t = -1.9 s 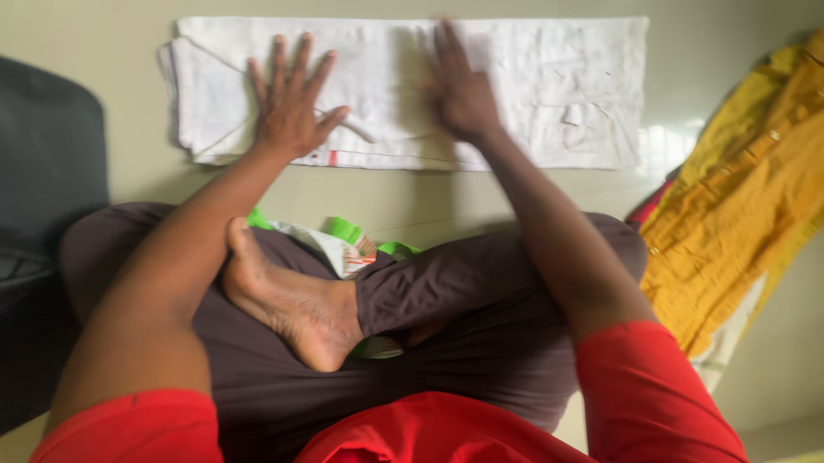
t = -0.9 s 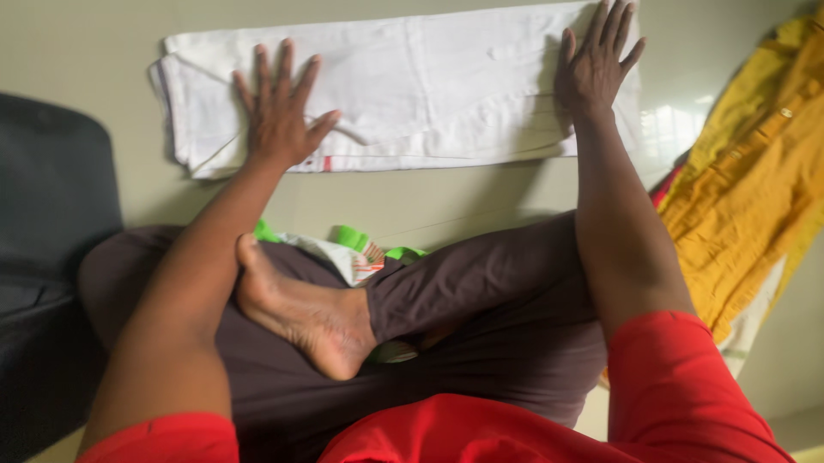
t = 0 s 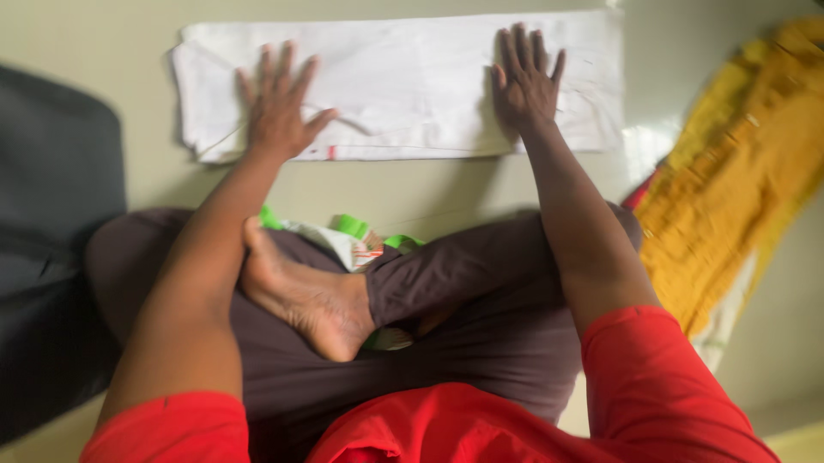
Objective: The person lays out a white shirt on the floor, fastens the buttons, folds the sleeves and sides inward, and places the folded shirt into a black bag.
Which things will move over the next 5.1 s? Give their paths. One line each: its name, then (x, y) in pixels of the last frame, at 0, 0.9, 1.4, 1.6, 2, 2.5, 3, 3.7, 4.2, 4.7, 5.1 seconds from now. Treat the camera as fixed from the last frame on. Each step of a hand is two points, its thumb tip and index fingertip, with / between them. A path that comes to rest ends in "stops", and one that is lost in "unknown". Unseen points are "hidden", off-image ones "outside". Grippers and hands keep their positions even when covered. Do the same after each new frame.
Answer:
white button-up shirt: (399, 87) (402, 89) (391, 98) (400, 99) (359, 96) (339, 114) (339, 114) (338, 111) (336, 117) stops
left hand: (335, 113)/(312, 57) (418, 123)/(402, 76) (443, 123)/(425, 77) (456, 119)/(437, 77) (386, 81)/(418, 68) (367, 92)/(400, 77) (371, 104)/(387, 96) (373, 97)/(359, 86) (402, 111)/(377, 76) stops
right hand: (495, 65)/(505, 27) (562, 53)/(601, 52) (568, 69)/(576, 53) (587, 45)/(588, 31) (452, 31)/(446, 27) (434, 86)/(451, 53) (447, 75)/(459, 44) (429, 87)/(439, 62) outside (444, 36)/(442, 34) (494, 18)/(500, 9)

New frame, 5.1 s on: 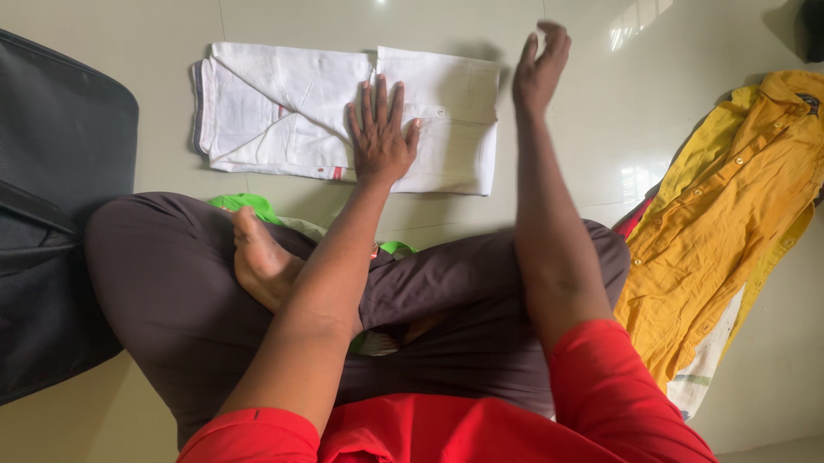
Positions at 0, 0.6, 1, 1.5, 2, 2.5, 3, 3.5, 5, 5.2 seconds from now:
white button-up shirt: (348, 118) (401, 124) (428, 118) (384, 106) (375, 107) (365, 107) (364, 105) (352, 106) (436, 117) (441, 118)
left hand: (417, 122)/(398, 83) (439, 126)/(418, 93) (406, 96)/(412, 83) (368, 110)/(392, 90) (362, 113)/(379, 92) (356, 108)/(371, 85) (317, 85)/(323, 87) (305, 115)/(297, 112) (389, 86)/(369, 78) (391, 83)/(369, 76)
right hand: (526, 40)/(534, 32) (527, 110)/(527, 104) (535, 85)/(536, 74) (439, 70)/(441, 74) (443, 101)/(443, 72) (412, 112)/(414, 78) (410, 116)/(411, 82) (399, 105)/(407, 69) (462, 136)/(455, 126) (490, 87)/(505, 78)

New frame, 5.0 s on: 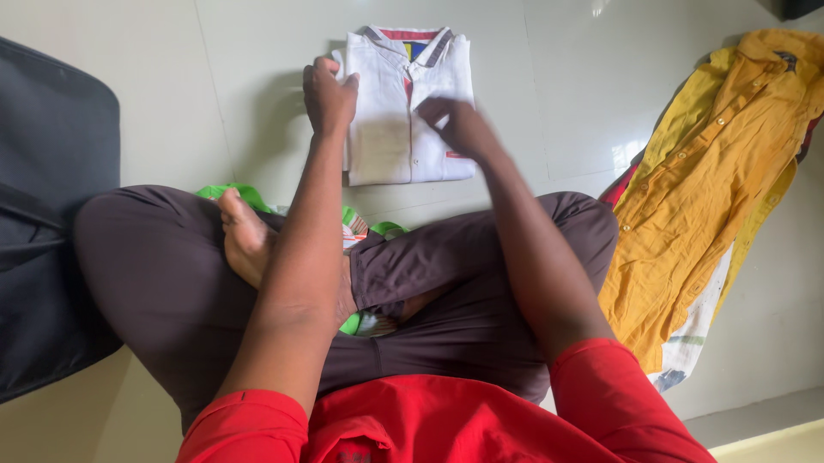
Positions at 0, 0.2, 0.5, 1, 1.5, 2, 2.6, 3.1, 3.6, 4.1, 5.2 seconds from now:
white button-up shirt: (407, 108) (410, 109) (409, 109) (408, 97) (403, 96) (409, 116) (410, 120) (411, 118) (412, 117) (406, 115) (421, 133)
left hand: (356, 78)/(334, 69) (357, 74)/(334, 68) (350, 68)/(337, 73) (368, 113)/(348, 113) (360, 129)/(350, 128) (362, 140)/(346, 140) (357, 80)/(341, 87) (347, 64)/(340, 72) (360, 85)/(339, 74) (399, 98)/(390, 82) (351, 137)/(342, 134)
right hand: (433, 127)/(425, 117) (459, 75)/(474, 65) (454, 69)/(467, 64) (460, 121)/(476, 115) (460, 126)/(465, 120) (459, 130)/(470, 135) (462, 76)/(472, 74) (467, 72)/(469, 74) (459, 84)/(470, 74) (411, 87)/(424, 79) (497, 121)/(497, 121)

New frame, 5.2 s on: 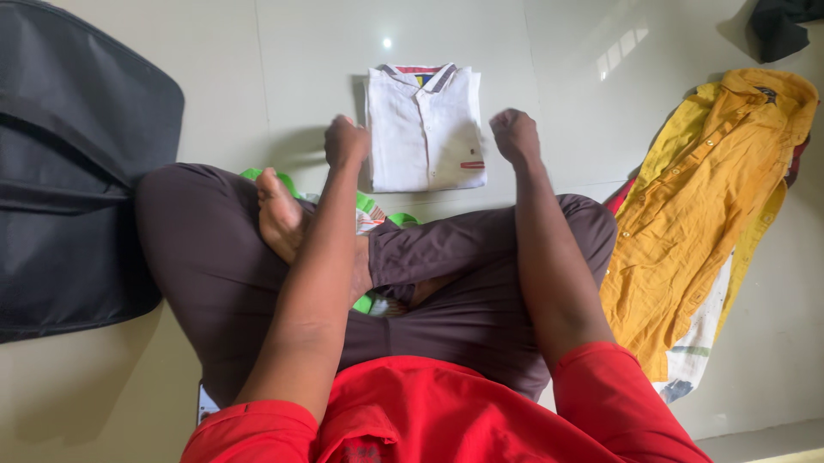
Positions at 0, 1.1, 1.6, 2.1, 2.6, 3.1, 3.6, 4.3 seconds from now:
white button-up shirt: (425, 130) (430, 131) (436, 128) (428, 126) (439, 124) (491, 100) (288, 78) (267, 46)
black zippered bag: (77, 170) (77, 170) (77, 170) (37, 165) (197, 67) (292, 95) (283, 129) (323, 97)
left hand: (360, 130)/(352, 127) (437, 186)/(435, 176) (195, 176)/(151, 136) outside (146, 2)/outside (244, 64)/(221, 69) (184, 52)/(163, 7) (179, 45)/outside
right hand: (495, 120)/(495, 121) (425, 151)/(436, 140) (437, 148)/(442, 136) (430, 150)/(436, 138) (439, 141)/(449, 136) (491, 124)/(505, 130) (305, 75)/(324, 57) (285, 58)/(280, 25)

